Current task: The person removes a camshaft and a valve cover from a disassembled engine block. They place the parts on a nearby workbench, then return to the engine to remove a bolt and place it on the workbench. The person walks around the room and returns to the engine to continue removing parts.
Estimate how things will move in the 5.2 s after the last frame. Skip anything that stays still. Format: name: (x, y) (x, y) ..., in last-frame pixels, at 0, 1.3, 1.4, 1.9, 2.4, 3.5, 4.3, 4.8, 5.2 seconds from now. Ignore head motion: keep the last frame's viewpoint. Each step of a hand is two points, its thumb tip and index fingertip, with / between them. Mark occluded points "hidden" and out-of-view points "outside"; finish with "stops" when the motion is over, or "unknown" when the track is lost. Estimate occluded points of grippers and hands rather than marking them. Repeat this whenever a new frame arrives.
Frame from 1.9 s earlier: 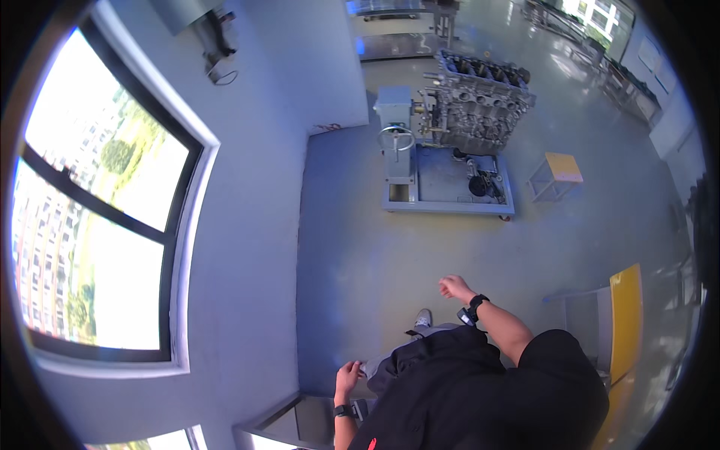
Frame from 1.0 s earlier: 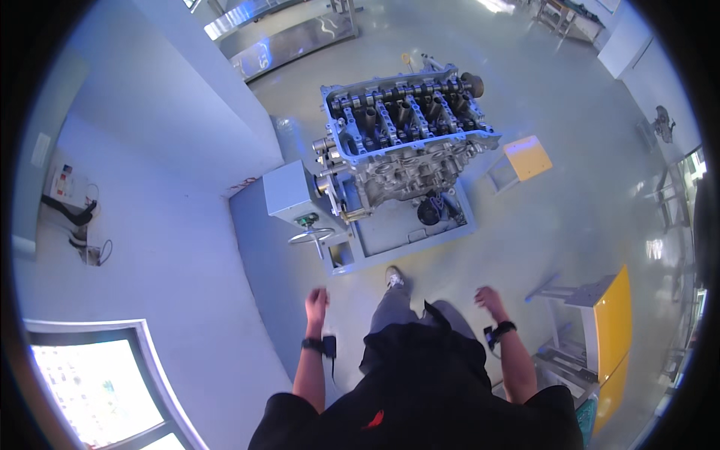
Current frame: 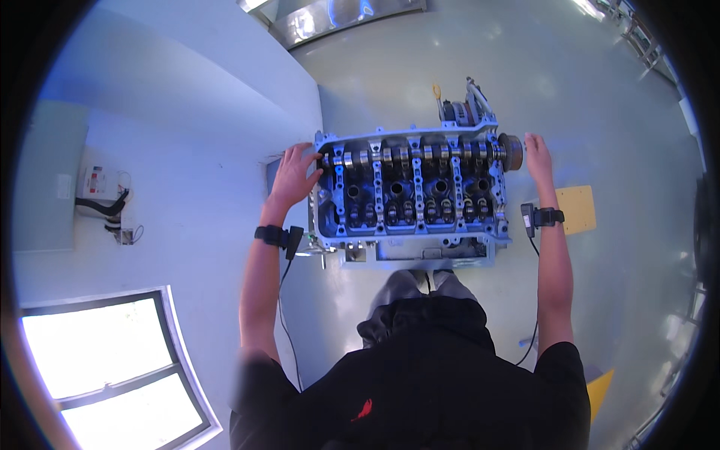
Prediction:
camshaft with dark sprocket: (419, 153) (488, 105) (488, 101) (468, 91) (480, 126) outside outside outside outside
left hand: (320, 172)/(321, 157) (422, 107)/(423, 99) (420, 104)/(422, 96) (393, 96)/(395, 88) (390, 133)/(390, 122) outside outside outside outside
right hand: (532, 136)/(531, 137) (541, 102)/(535, 107) (540, 98)/(535, 102) (528, 85)/(522, 93) (558, 124)/(548, 126) outside outside outside outside

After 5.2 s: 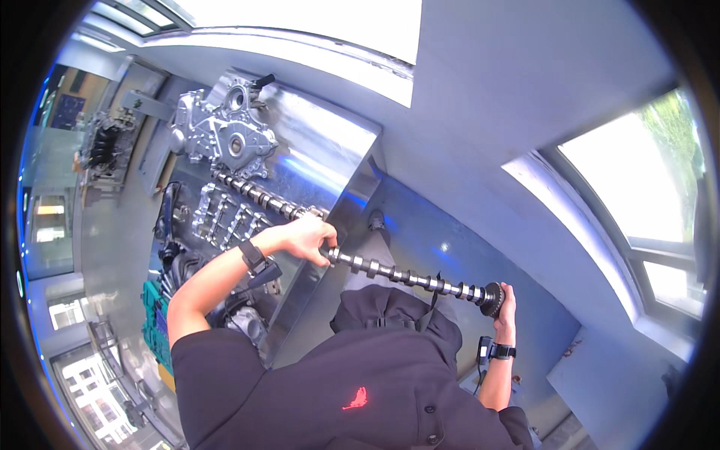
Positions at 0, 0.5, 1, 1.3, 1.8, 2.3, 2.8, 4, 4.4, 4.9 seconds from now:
camshaft with dark sprocket: (409, 278) (288, 66) (278, 74) (275, 78) (239, 88) (197, 116) (158, 137) (162, 142) (172, 131) (304, 133)
left hand: (326, 263)/(332, 246) (252, 62)/(258, 61) (250, 73)/(255, 72) (249, 77)/(254, 74) (215, 84)/(215, 85) (156, 148)/(157, 150) (128, 199)/(130, 201) (141, 205)/(144, 206) (150, 189)/(153, 190) (141, 119)/(141, 125)
right hand: (506, 283)/(498, 286) (342, 67)/(340, 74) (318, 70)/(317, 76) (314, 74)/(314, 81) (276, 86)/(276, 94) (210, 105)/(211, 112) (167, 130)/(169, 138) (168, 135)/(174, 143) (178, 125)/(187, 135) (217, 111)/(216, 122)

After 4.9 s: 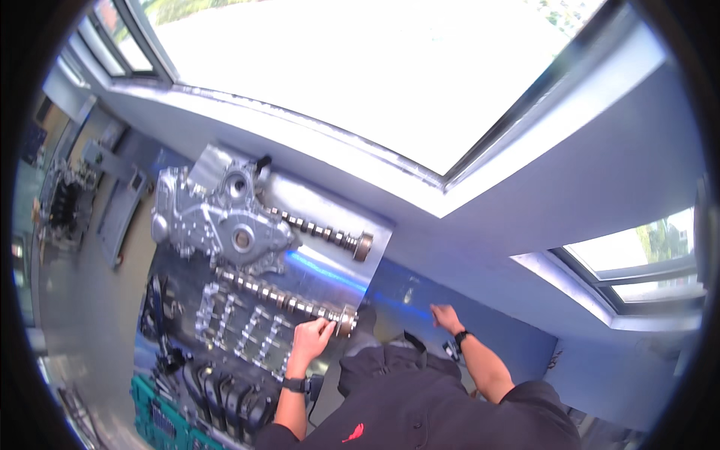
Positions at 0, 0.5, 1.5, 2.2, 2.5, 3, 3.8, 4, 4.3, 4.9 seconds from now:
left hand: (334, 325)/(327, 330) outside outside unknown
right hand: (434, 307)/(435, 318) outside outside unknown

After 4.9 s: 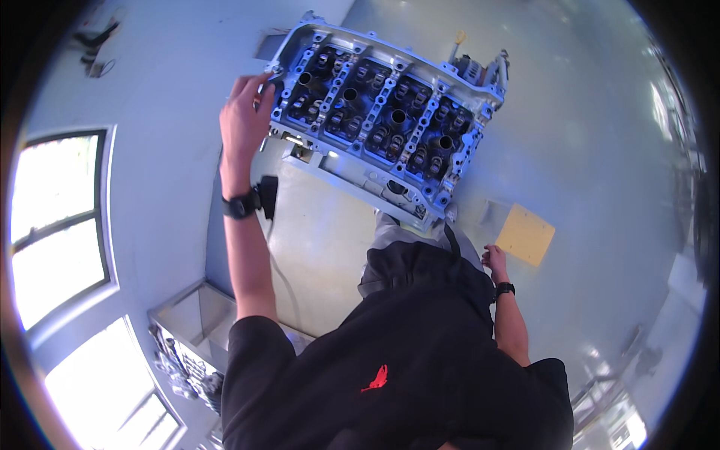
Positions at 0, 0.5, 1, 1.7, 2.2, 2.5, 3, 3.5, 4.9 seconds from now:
aluminum ladder-frame camshaft housing: (376, 110) (376, 110) (376, 110) (376, 110) (376, 110) (376, 110) (376, 110) (376, 110) (276, 8)
left hand: (275, 92)/(275, 84) (351, 67)/(347, 61) (448, 90)/(443, 78) (398, 84)/(392, 68) (185, 86)/(184, 79) (156, 218)/(156, 215) (202, 306)/(201, 300) (165, 56)/(175, 47) outside
right hand: (491, 248)/(486, 251) (491, 266)/(486, 268) (537, 281)/(531, 283) (541, 281)/(534, 282) (415, 235)/(411, 237) (341, 271)/(341, 274) (332, 335)/(331, 331) (274, 171)/(291, 169) (294, 48)/(276, 64)

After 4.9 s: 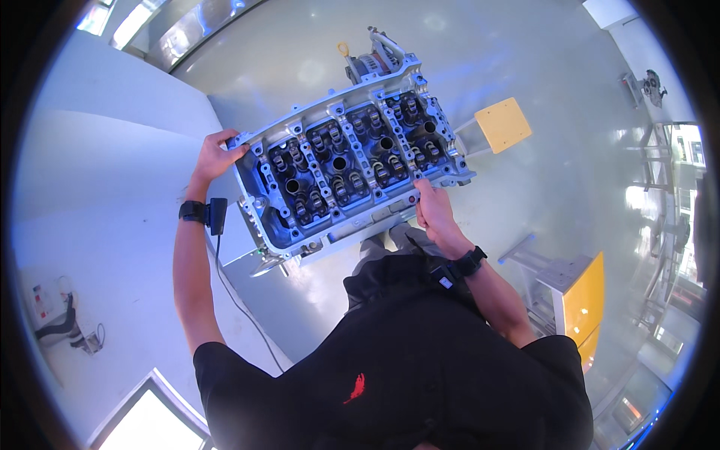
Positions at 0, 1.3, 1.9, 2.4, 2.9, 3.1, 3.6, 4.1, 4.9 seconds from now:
aluminum ladder-frame camshaft housing: (349, 160) hidden outside hidden hidden hidden hidden hidden hidden

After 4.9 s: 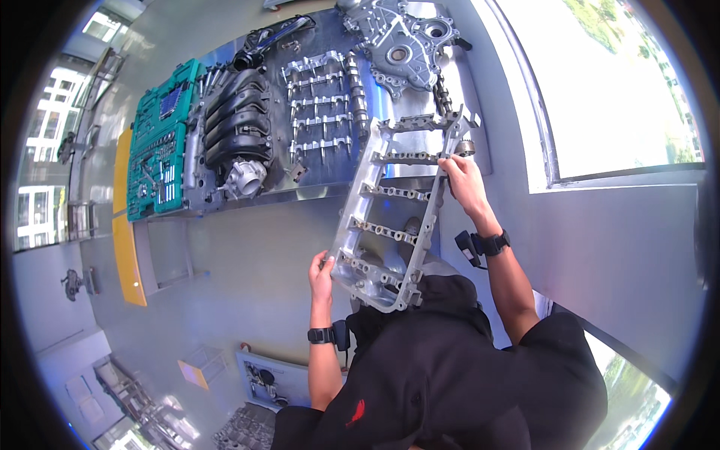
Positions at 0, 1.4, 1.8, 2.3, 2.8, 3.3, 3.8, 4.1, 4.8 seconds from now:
aluminum ladder-frame camshaft housing: (399, 206) (417, 189) (405, 180) (406, 169) (411, 161) (413, 152) stops
left hand: (333, 261)/(331, 254) (373, 248)/(364, 243) (369, 237)/(361, 233) (376, 231)/(369, 227) (382, 222)/(374, 218) (389, 212)/(381, 209) (377, 208)/(370, 205) (322, 267)/(334, 272) (316, 347)/(315, 341)
right hand: (446, 166)/(449, 180) (462, 153)/(463, 164) (449, 144)/(454, 153) (459, 174)/(462, 172) (465, 213)/(463, 209) (469, 200)/(467, 195) (463, 198)/(461, 196) (458, 237)/(458, 249) (370, 253)/(373, 263)

